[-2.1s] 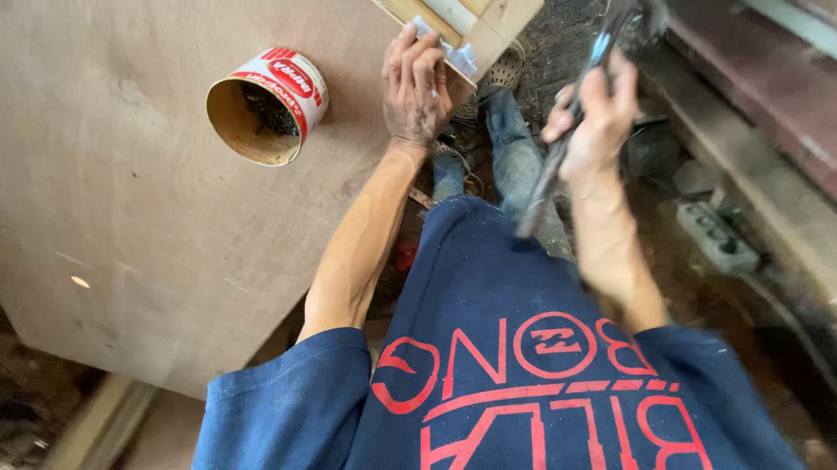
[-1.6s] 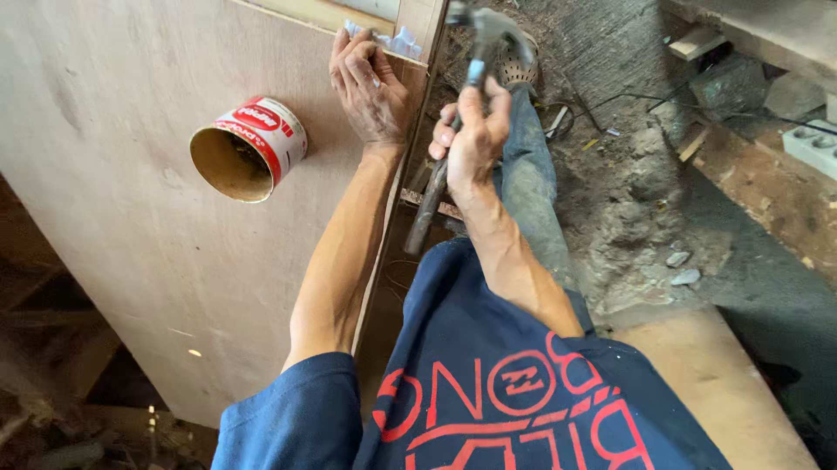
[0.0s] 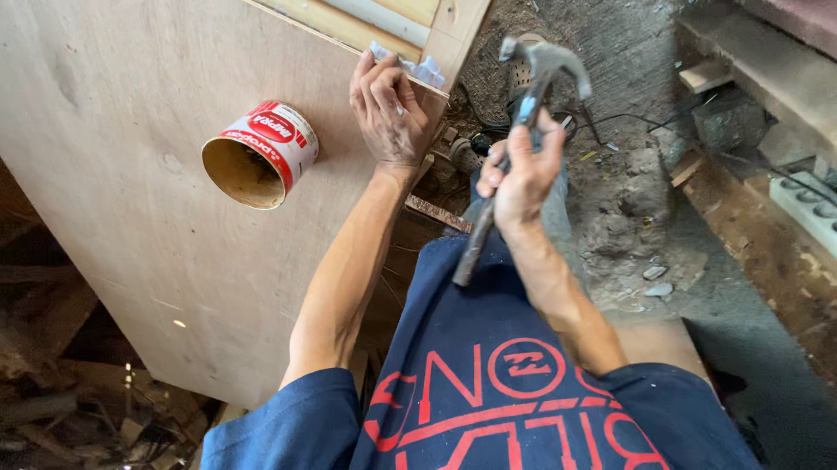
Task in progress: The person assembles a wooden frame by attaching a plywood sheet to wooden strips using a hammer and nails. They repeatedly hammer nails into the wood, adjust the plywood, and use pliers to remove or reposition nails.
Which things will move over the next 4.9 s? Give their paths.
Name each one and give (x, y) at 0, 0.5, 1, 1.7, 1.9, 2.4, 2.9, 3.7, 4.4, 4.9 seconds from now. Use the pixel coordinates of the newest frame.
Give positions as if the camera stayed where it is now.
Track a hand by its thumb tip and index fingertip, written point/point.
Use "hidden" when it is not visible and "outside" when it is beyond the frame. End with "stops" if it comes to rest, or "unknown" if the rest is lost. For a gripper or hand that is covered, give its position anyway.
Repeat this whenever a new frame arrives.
claw hammer: (518, 137) (481, 155) (492, 148) (546, 212) (525, 210) (445, 187) (442, 175) (473, 149) (480, 185) (427, 161)
left hand: (401, 76)/(398, 74) (401, 73)/(398, 71) (399, 76)/(393, 74) (425, 105)/(417, 94) (423, 105)/(417, 97) (419, 102)/(393, 86) (421, 100)/(383, 79) (396, 97)/(389, 82) (436, 137)/(398, 99) (441, 138)/(408, 92)
right hand: (521, 125)/(530, 109) (481, 144)/(492, 130) (489, 141)/(505, 122) (536, 200)/(555, 176) (511, 205)/(534, 171) (440, 191)/(449, 157) (439, 181)/(448, 148) (485, 141)/(496, 127) (474, 179)/(489, 144) (439, 186)/(444, 164)

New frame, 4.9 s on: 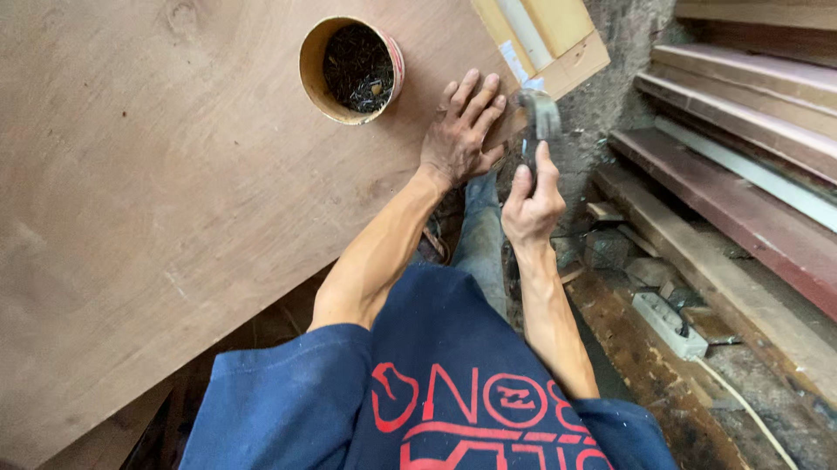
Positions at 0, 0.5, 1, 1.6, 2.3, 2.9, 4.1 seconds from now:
claw hammer: (532, 154) (579, 191) (522, 151) (491, 240) (531, 123) (504, 135) (506, 217)
left hand: (495, 155)/(499, 103) (495, 156)/(489, 107) (501, 151)/(490, 98) (373, 96)/(374, 80) (354, 92)/(342, 88) (356, 97)/(350, 90) (390, 92)/(384, 94)
right hand: (530, 180)/(548, 162) (536, 201)/(551, 185) (521, 171)/(539, 148) (481, 234)/(498, 202) (521, 134)/(529, 94) (492, 140)/(497, 95) (491, 221)/(496, 180)

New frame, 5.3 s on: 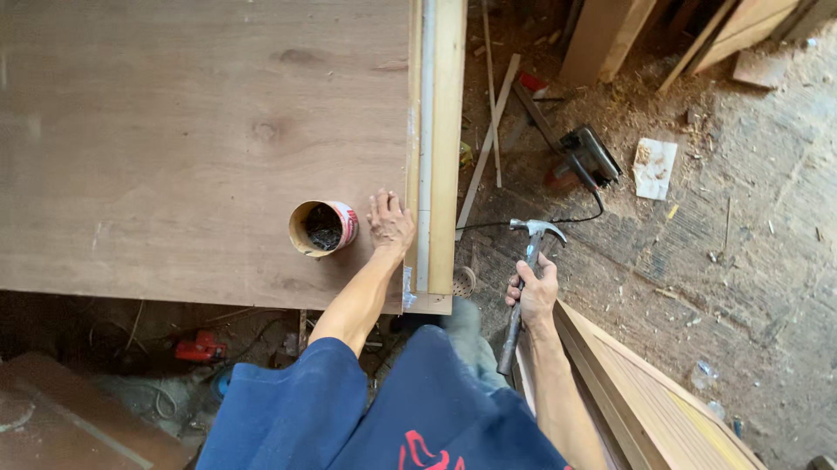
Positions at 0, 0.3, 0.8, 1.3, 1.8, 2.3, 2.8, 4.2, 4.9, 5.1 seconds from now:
claw hammer: (526, 274) (526, 253) (510, 83) outside outside outside (465, 56) (327, 380) (293, 398) (253, 408)
left hand: (408, 213)/(391, 193) (410, 214)/(392, 194) (404, 87)/(392, 82) (417, 8)/outside outside (419, 13)/outside (435, 112)/(426, 116) (306, 360)/(317, 355) (274, 382)/(280, 390) (233, 391)/(242, 399)
right hand: (521, 263)/(534, 253) (530, 234)/(530, 227) (515, 59)/(510, 59) outside outside outside (451, 56)/(447, 41) (341, 213)/(336, 209) (337, 218)/(340, 210) (327, 224)/(334, 212)

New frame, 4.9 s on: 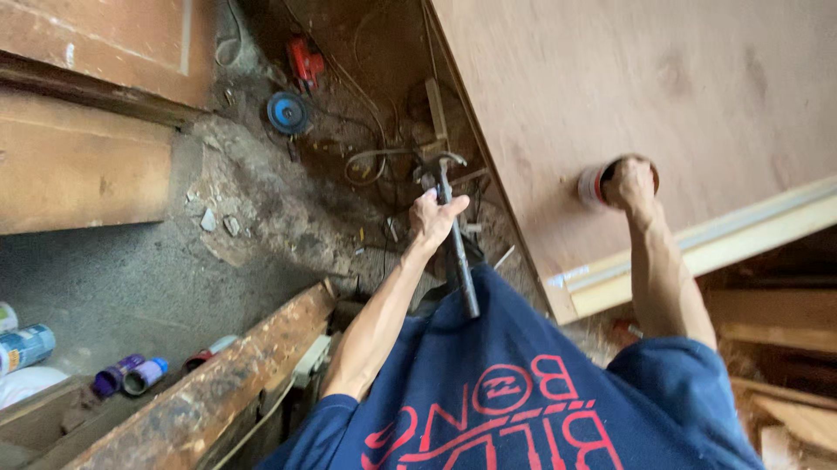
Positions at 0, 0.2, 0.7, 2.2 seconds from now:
claw hammer: (452, 225) (430, 192) (378, 167) outside
left hand: (464, 201)/(450, 207) (444, 168)/(429, 176) (393, 139)/(383, 150) outside
right hand: (609, 179)/(617, 178) (607, 175)/(619, 176) (635, 176)/(635, 171) outside

